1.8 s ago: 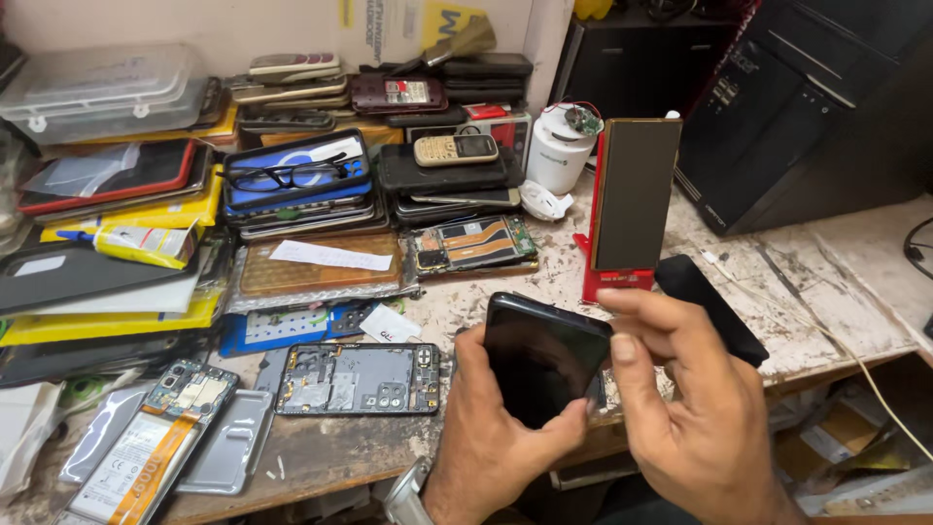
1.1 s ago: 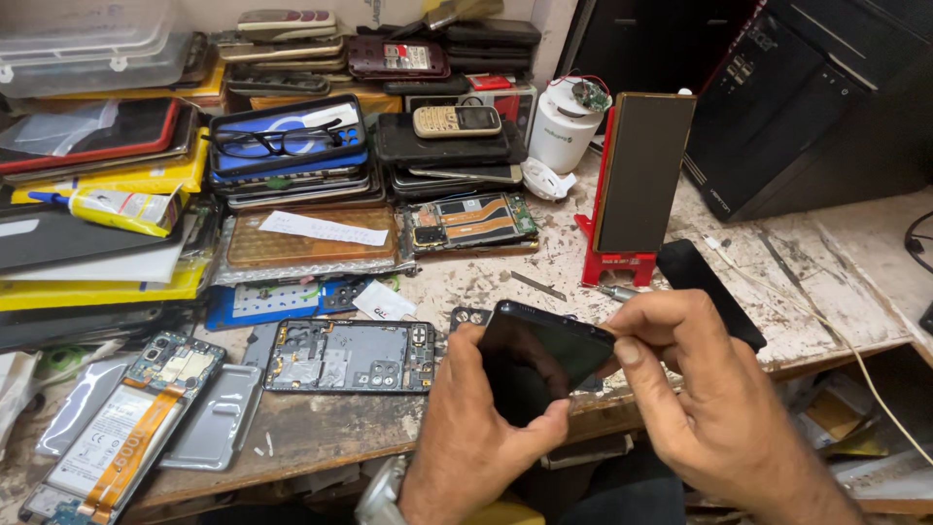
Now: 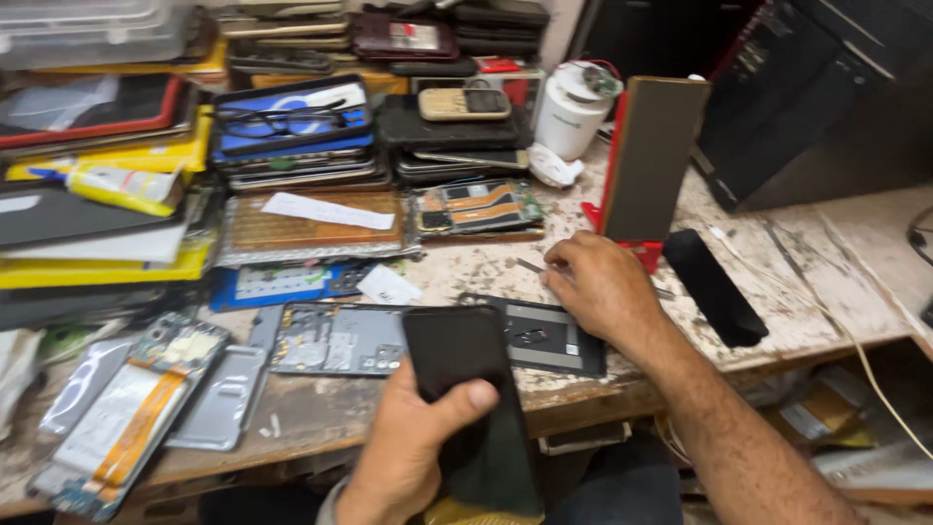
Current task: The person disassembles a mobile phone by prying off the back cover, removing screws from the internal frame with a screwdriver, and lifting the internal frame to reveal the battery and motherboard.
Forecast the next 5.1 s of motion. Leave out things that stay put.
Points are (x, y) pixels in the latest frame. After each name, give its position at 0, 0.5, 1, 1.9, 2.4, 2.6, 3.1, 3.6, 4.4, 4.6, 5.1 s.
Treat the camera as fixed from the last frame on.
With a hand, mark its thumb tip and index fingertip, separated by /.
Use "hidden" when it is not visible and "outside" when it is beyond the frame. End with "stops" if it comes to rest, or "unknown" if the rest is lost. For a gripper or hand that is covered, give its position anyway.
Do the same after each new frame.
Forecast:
black smartphone with open back: (472, 411) (435, 435) (449, 447) (439, 430) (413, 446) (409, 440) (414, 423) (436, 393) stops
thin flat metal pry blade: (536, 270) (505, 255) (511, 255) (499, 261) (492, 264) (492, 265) hidden hidden (541, 341) stops
left hand: (487, 390)/(481, 348) (452, 413)/(453, 375) (473, 443)/(474, 413) (444, 419)/(440, 372) (426, 430)/(428, 382) (422, 422)/(423, 369) (435, 406)/(438, 376) (458, 391)/(462, 366) (458, 389)/(464, 358) stops
right hand: (546, 275)/(553, 263) (518, 262)/(518, 254) (526, 261)/(524, 257) (542, 249)/(531, 238) (502, 271)/(507, 261) (502, 267)/(507, 259) (510, 251)/(514, 250) (531, 327)/(523, 310) (521, 351)/(508, 330) stops

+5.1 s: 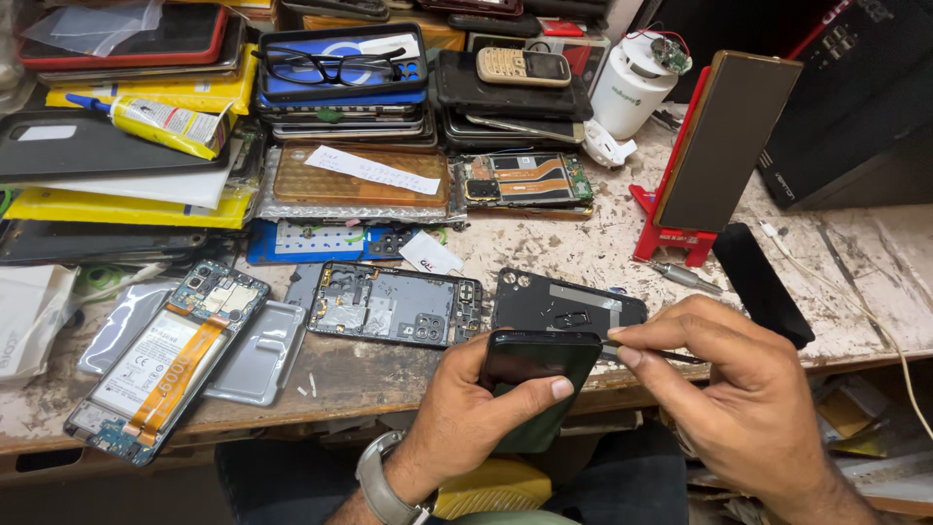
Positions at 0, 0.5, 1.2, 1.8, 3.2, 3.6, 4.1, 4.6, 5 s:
black smartphone with open back: (536, 389) (527, 387) (521, 401) (619, 399) (781, 360) (665, 310) (620, 316) (611, 313) (623, 319)
thin flat metal pry blade: (656, 351) hidden hidden hidden hidden (673, 298) stops
left hand: (560, 390)/(562, 357) (557, 387)/(549, 372) (551, 398)/(550, 366) (659, 390)/(641, 312) (787, 384)/(747, 257) (660, 270)/(641, 247) (629, 291)/(565, 264) (609, 277)/(574, 246) (633, 282)/(600, 258)
right hand: (635, 361)/(623, 335) (607, 362)/(602, 336) (610, 362)/(603, 338) (685, 298)/(679, 280) (867, 357)/(849, 310) (784, 369)/(802, 346) (731, 382)/(765, 371) (701, 382)/(714, 317) (686, 351)/(698, 287)

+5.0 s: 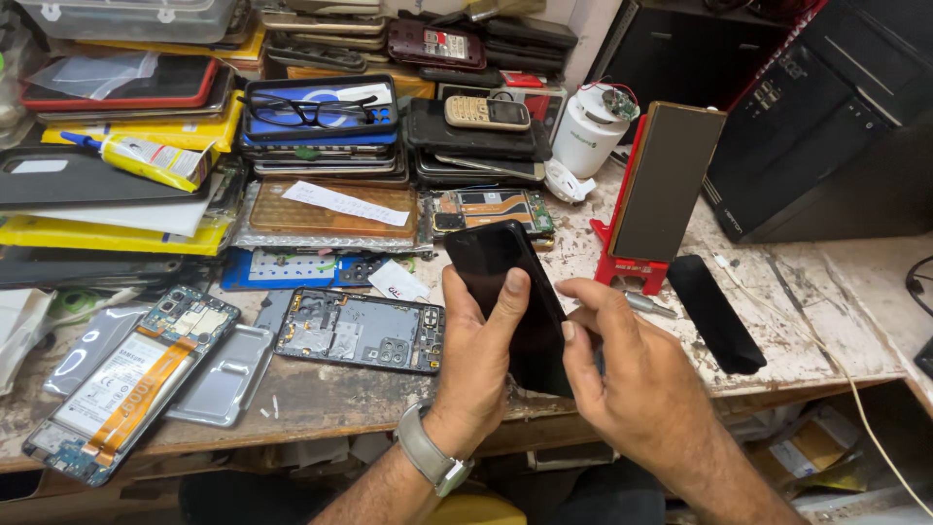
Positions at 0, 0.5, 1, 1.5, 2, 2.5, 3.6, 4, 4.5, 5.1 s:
black smartphone with open back: (513, 306) (538, 291) (551, 299) (541, 292) (529, 298) (515, 272) (502, 271) (531, 279) (548, 282) (534, 287)
left hand: (516, 273)/(502, 258) (588, 336)/(528, 245) (621, 347)/(528, 245) (577, 348)/(495, 232) (572, 356)/(491, 239) (553, 296)/(505, 219) (541, 296)/(491, 235) (578, 334)/(474, 219) (580, 339)/(487, 215) (557, 343)/(521, 198)
right hand: (565, 333)/(569, 276) (588, 292)/(602, 227) (603, 276)/(619, 211) (607, 257)/(604, 195) (589, 259)/(593, 202) (593, 361)/(587, 300) (578, 358)/(593, 324) (625, 303)/(631, 247) (611, 271)/(619, 213) (608, 280)/(626, 206)

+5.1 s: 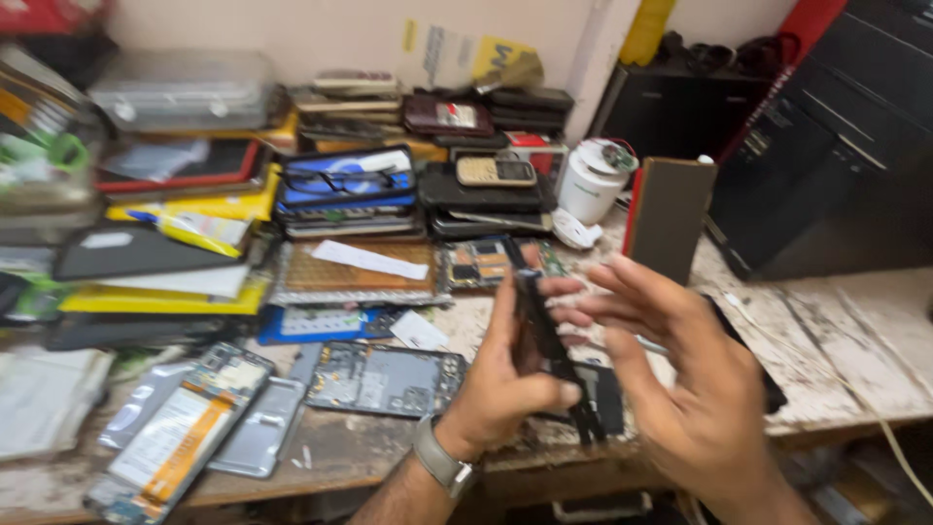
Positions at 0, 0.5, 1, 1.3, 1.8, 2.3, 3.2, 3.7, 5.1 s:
black smartphone with open back: (548, 338) (531, 354) (540, 381) (566, 454) (555, 456) (554, 450) (556, 451) (538, 438) (547, 451)
silver precision screwdriver: hidden hidden hidden hidden hidden hidden hidden (654, 333) (620, 395)
left hand: (572, 390)/(532, 257) (475, 383)/(585, 275) (479, 417)/(605, 313) (510, 487)/(623, 472) (504, 494)/(608, 468) (497, 473)/(613, 468) (498, 468)/(619, 419) (479, 450)/(619, 448) (508, 465)/(594, 412)
right hand: (614, 332)/(624, 267) (688, 350)/(694, 313) (657, 363)/(654, 341) (589, 358)/(574, 337) (562, 361)/(559, 353) (580, 355)/(571, 342) (603, 366)/(609, 333) (659, 339)/(666, 322) (613, 394)/(629, 361)

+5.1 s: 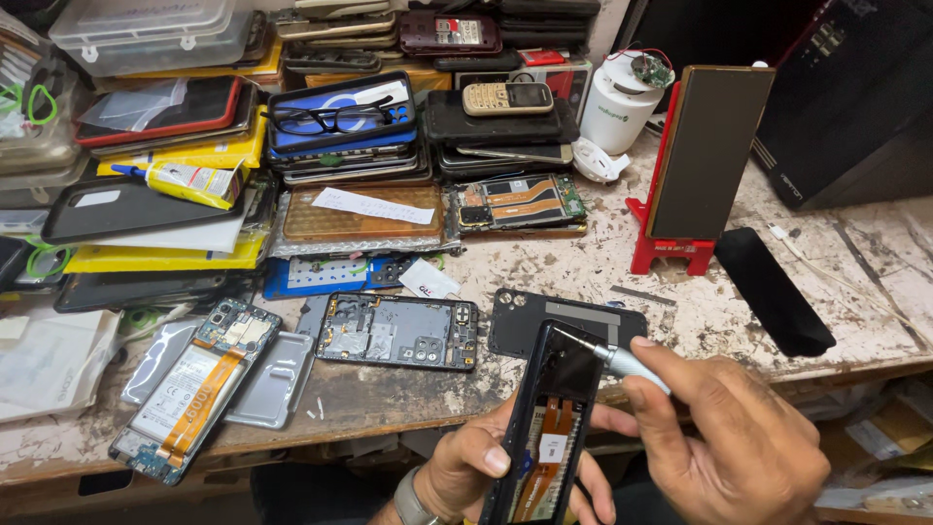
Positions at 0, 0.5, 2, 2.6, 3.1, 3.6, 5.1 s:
black smartphone with open back: (548, 432) (555, 444) (541, 439) (540, 443) (542, 442) (536, 449) (521, 441)
silver precision screwdriver: (636, 369) (623, 378) (618, 362) (626, 365) (616, 367) (615, 366) (586, 367)
left hand: (500, 452)/(607, 384) (511, 470)/(601, 376) (481, 456)/(611, 457) (476, 450)/(607, 403) (481, 450)/(602, 398) (469, 468)/(603, 405) (474, 462)/(577, 382)
right hand: (627, 371)/(647, 333) (627, 410)/(632, 362) (631, 373)/(640, 343) (640, 385)/(645, 356) (618, 391)/(625, 365) (634, 370)/(610, 347) (604, 395)/(606, 360)

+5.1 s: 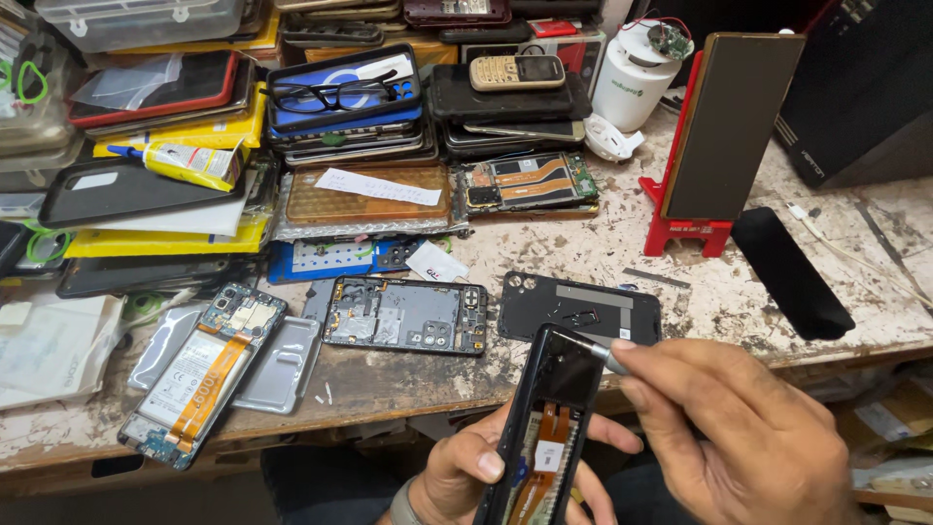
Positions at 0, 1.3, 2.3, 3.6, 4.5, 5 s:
black smartphone with open back: (544, 435) (540, 401) (541, 411) (532, 422) (544, 434) (558, 415)
silver precision screwdriver: (615, 360) (616, 312) (615, 322) (638, 324) (704, 308) (629, 295)
left hand: (497, 458)/(599, 373) (496, 418)/(588, 339) (492, 427)/(606, 383) (466, 423)/(603, 423) (481, 445)/(615, 420) (509, 435)/(614, 374)
right hand: (634, 389)/(637, 353) (617, 329)/(613, 265) (630, 342)/(630, 318) (659, 332)/(649, 308) (733, 313)/(744, 293) (575, 318)/(570, 304)

